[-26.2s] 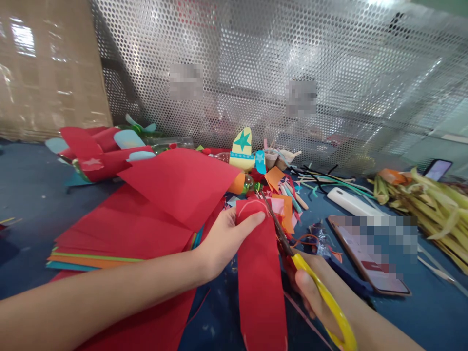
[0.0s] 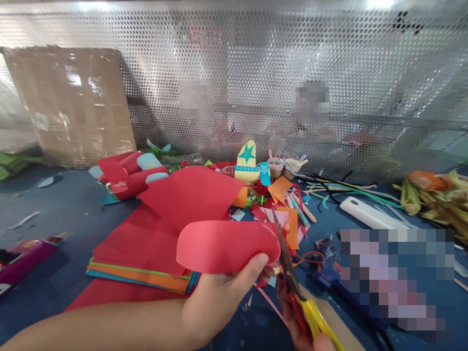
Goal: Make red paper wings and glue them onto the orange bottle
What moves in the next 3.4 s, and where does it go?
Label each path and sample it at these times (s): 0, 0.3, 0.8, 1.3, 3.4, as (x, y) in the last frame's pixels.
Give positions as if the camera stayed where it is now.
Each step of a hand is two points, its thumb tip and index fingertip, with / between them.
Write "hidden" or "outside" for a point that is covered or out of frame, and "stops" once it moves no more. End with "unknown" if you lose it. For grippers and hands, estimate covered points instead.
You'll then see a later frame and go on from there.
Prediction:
red paper wing cutout: (227, 246) (228, 241) (225, 234) (230, 233) (223, 225)
yellow-handled scissors: (303, 302) (302, 292) (301, 288) (301, 288) hidden
left hand: (259, 265)/(256, 254) (260, 250)/(264, 253) (261, 241)/(259, 247) (257, 239)/(257, 239) (246, 231)/(248, 231)
right hand: (303, 316)/(279, 319) (305, 318)/(291, 315) (303, 304)/(296, 313) (303, 307)/(285, 310) unknown

